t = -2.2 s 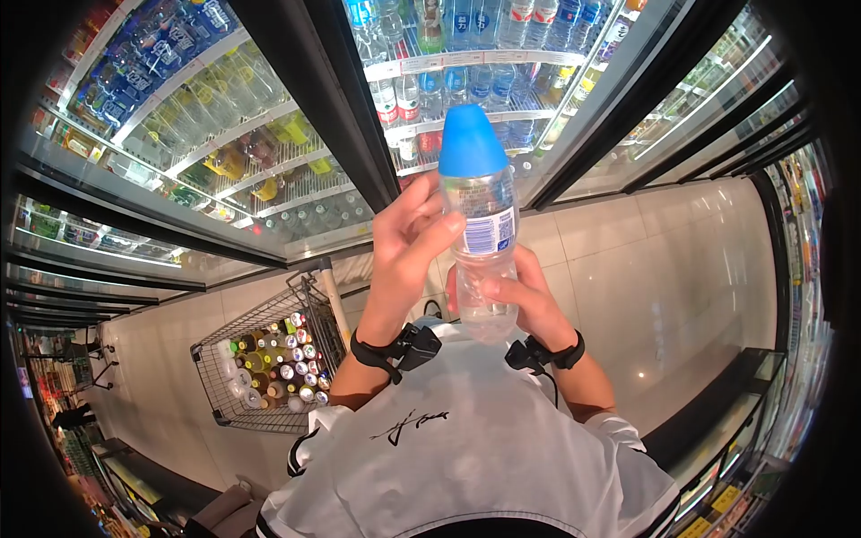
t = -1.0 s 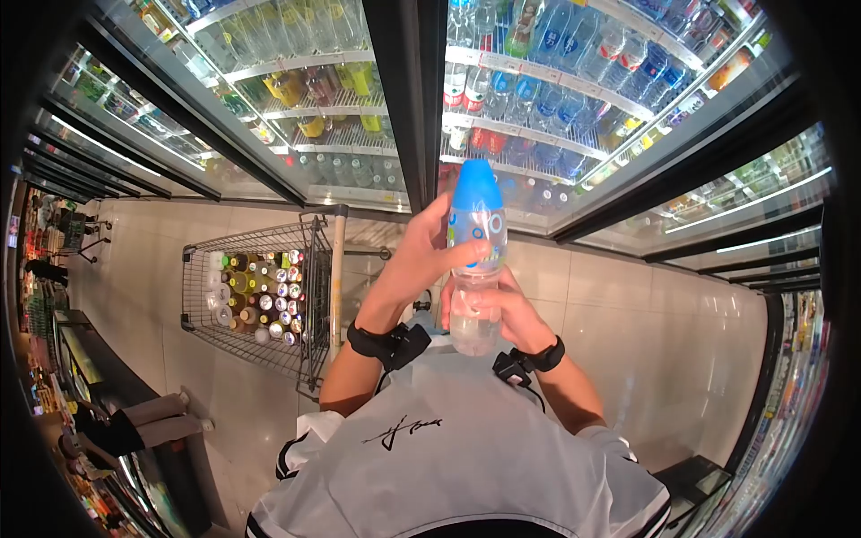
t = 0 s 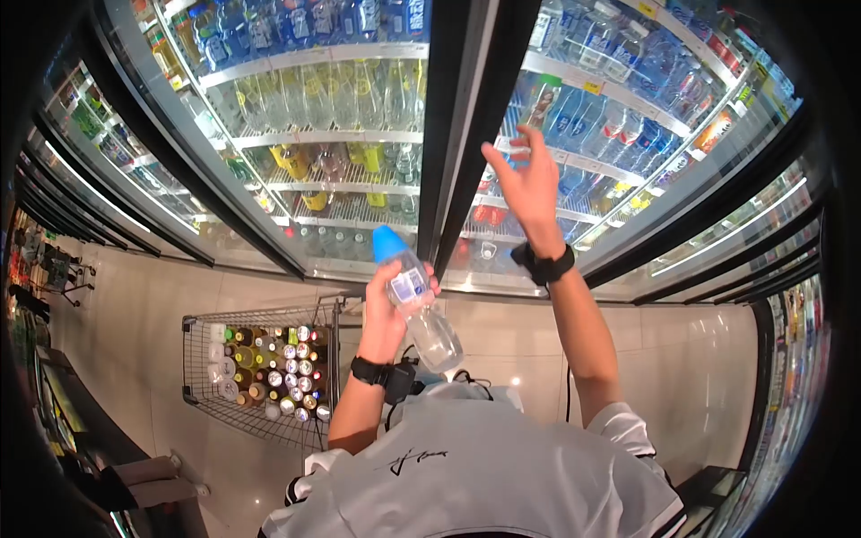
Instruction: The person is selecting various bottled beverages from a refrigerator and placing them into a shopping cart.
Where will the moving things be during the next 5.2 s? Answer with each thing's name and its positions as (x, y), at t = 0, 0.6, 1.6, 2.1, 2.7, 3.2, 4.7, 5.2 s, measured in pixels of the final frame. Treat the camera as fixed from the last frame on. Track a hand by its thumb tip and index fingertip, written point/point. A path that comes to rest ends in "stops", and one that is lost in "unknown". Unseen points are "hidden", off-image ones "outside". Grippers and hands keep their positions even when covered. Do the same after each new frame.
clear water bottle with blue cone cap: (416, 299) (366, 261) (439, 203) (536, 147) (537, 108) (537, 100) (520, 98) (519, 98)
black-framed glass fridge door: (605, 155) (620, 151) (650, 245) (696, 282) (702, 320) (705, 322) (703, 315) (702, 311)
left hand: (396, 259)/(414, 255) (347, 214)/(385, 212) (475, 197)/(462, 170) (553, 146)/(543, 114) (556, 110)/(543, 81) (557, 100)/(535, 71) (536, 79)/(538, 63) (538, 83)/(541, 63)
right hand: (491, 149)/(521, 131) (477, 121)/(490, 114) (534, 296)/(545, 291) (570, 395)/(592, 380) (589, 427)/(612, 402) (594, 423)/(609, 409) (576, 413)/(594, 393) (572, 414)/(591, 387)

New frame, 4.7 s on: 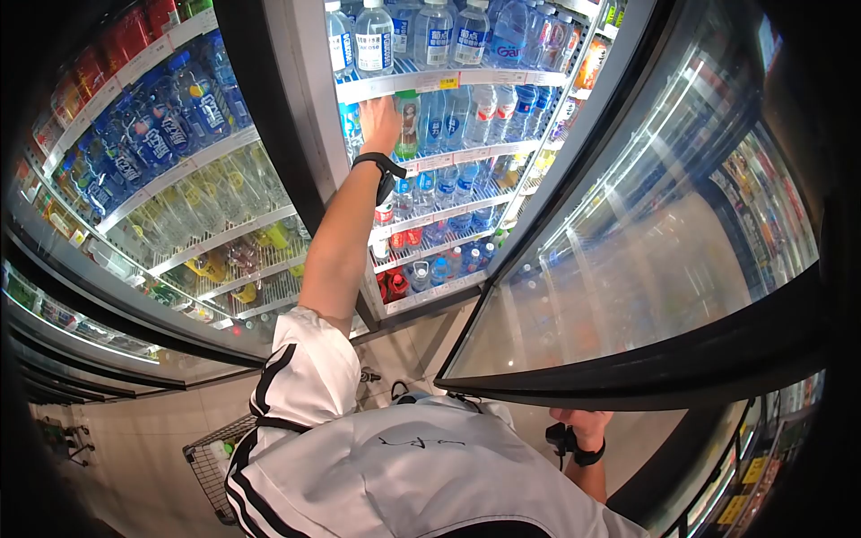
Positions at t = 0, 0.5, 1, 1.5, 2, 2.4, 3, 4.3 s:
black-framed glass fridge door: (646, 249) (644, 245) (639, 240) (632, 236) (638, 239) (638, 236) (618, 233) (480, 145)
wire shopping cart with drinks: (223, 461) (223, 461) (223, 461) (223, 461) (223, 461) (223, 461) (223, 461) (258, 475)
left hand: (392, 100)/(388, 84) (395, 104)/(391, 82) (399, 111)/(383, 88) (390, 142)/(366, 136) (388, 140)/(361, 134) (392, 138)/(371, 141) (409, 191)/(403, 193) (357, 398)/(347, 399)
right hand: (552, 406)/(560, 382) (549, 408)/(555, 377) (540, 405)/(544, 375) (533, 395)/(534, 372) (534, 393)/(536, 370) (525, 395)/(532, 363) (496, 377)/(503, 364) (338, 185)/(352, 182)

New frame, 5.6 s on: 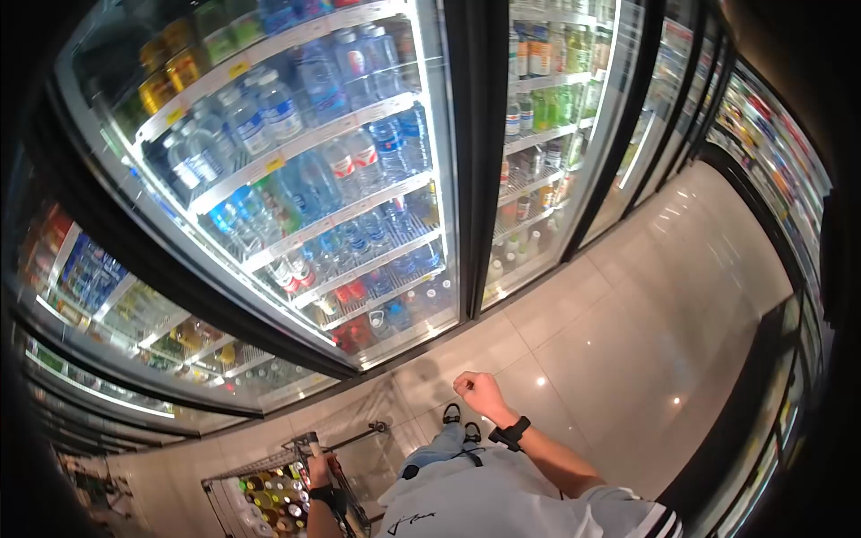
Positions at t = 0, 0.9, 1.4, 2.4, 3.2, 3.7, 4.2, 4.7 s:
wire shopping cart with drinks: (276, 498) (294, 472) (333, 473) (393, 468) stops
left hand: (335, 457)/(333, 464) (363, 451)/(353, 458) (377, 437)/(378, 441) (433, 399)/(425, 400) (453, 384)/(448, 381) stops
right hand: (459, 383)/(457, 382) (457, 308)/(460, 323) (499, 264)/(500, 252) (490, 202)/(494, 176) (482, 197)/(488, 184) (477, 198)/(487, 184) stops

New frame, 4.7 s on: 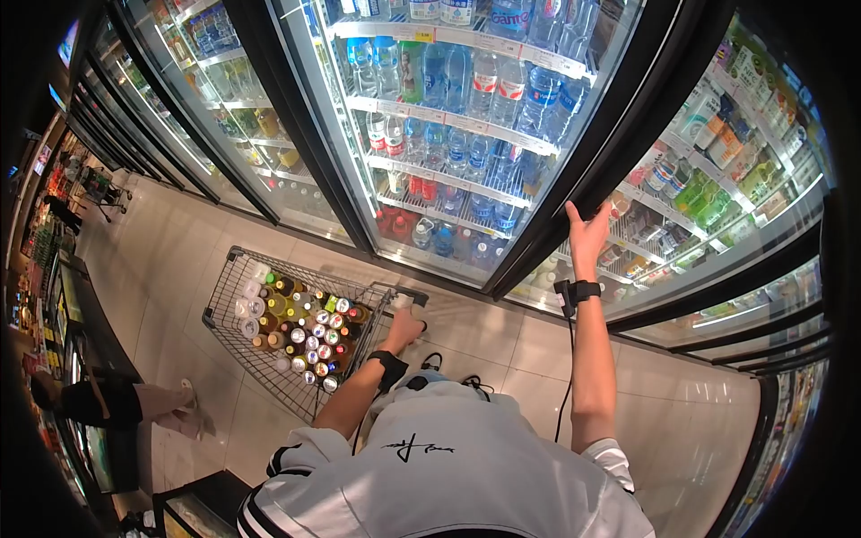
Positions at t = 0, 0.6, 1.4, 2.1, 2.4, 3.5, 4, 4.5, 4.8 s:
black-framed glass fridge door: (700, 195) (700, 195) (700, 195) (700, 195) (700, 186) (736, 332) (734, 380) (747, 364) (752, 370)
wire shopping cart with drinks: (296, 324) (295, 327) (287, 330) (285, 313) (278, 314) (310, 303) (333, 276) stops
left hand: (421, 321)/(419, 314) (419, 319)/(421, 313) (418, 314)/(420, 312) (413, 310)/(415, 309) (409, 310)/(409, 311) (418, 303)/(408, 290) (521, 265)/(520, 241) (633, 148)/(614, 120) (621, 133)/(596, 113)
right hand: (570, 200)/(593, 200) (566, 197)/(598, 200) (576, 198)/(597, 200) (583, 198)/(601, 197) (582, 199)/(599, 194) (602, 382)/(610, 377) (605, 423)/(620, 412) (622, 423)/(620, 428) (620, 422)/(620, 428)

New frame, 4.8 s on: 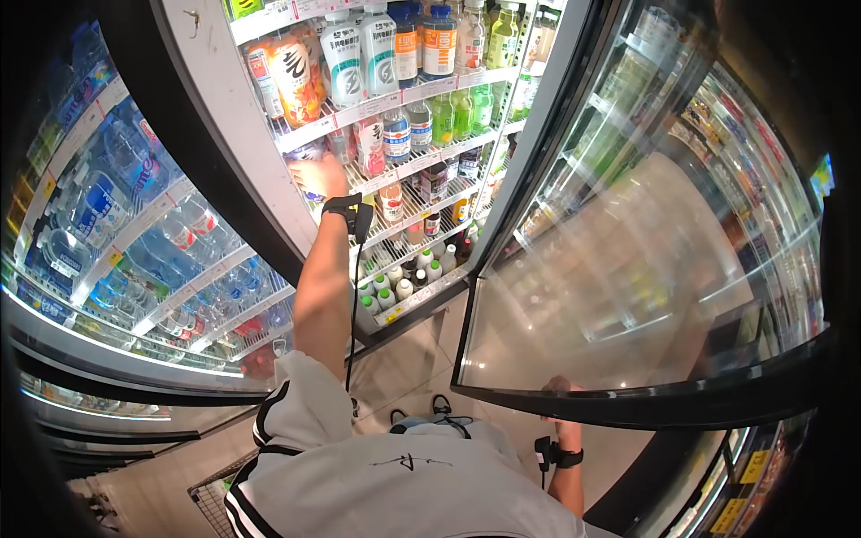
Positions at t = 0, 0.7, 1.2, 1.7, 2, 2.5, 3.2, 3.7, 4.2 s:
black-framed glass fridge door: (646, 242) (632, 265) (591, 237) (456, 205) (438, 179) (428, 178) (432, 197) stops
purple and white sparkling drink bottle: (308, 167) (389, 213) (378, 356) (340, 417) (329, 432) (317, 440) (320, 453) (322, 477) (311, 461)
left hand: (324, 148)/(287, 157) (402, 211)/(382, 180) (342, 318)/(402, 309) (285, 388)/(350, 362) (272, 407)/(333, 389) (268, 429)/(309, 403) (298, 465)/(277, 413) (294, 482)/(291, 433) (280, 454)/(263, 421)
right hand: (541, 406)/(552, 398) (531, 412)/(535, 392) (477, 397)/(480, 390) (383, 340)/(385, 323) (336, 298)/(350, 290) (328, 293)/(334, 265) (329, 487)/(309, 442) (339, 511)/(307, 474) (330, 482)/(309, 455)

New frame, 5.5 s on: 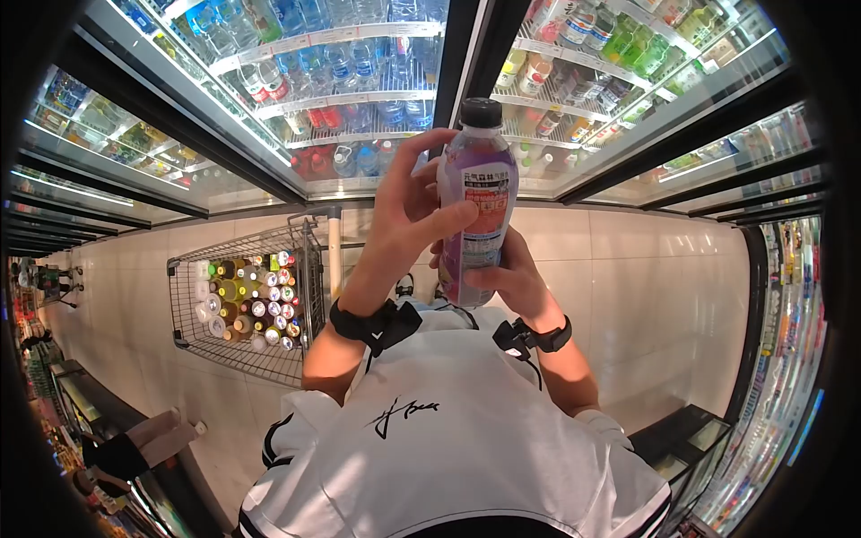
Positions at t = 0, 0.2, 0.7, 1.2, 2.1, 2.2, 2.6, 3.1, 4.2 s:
wire shopping cart with drinks: (246, 299) (246, 299) (246, 299) (246, 299) (229, 315) (226, 314) (225, 309) (225, 306) (237, 294)
purple and white sparkling drink bottle: (476, 204) (517, 211) (520, 234) (363, 256) (184, 340) (188, 340) (202, 330) (204, 329) hidden
left hand: (471, 196)/(449, 128) (526, 224)/(494, 132) (539, 203)/(524, 158) (343, 226)/(323, 234) (181, 334)/(178, 343) (184, 332)/(180, 339) (202, 330)/(196, 330) (203, 329)/(202, 327) (344, 244)/(340, 240)
right hand: (472, 275)/(448, 218) (505, 281)/(484, 222) (510, 286)/(500, 227) (410, 278)/(389, 242) (327, 259)/(327, 247) (326, 259)/(326, 247) (330, 259)/(327, 247) (332, 257)/(328, 246) (355, 256)/(354, 239)

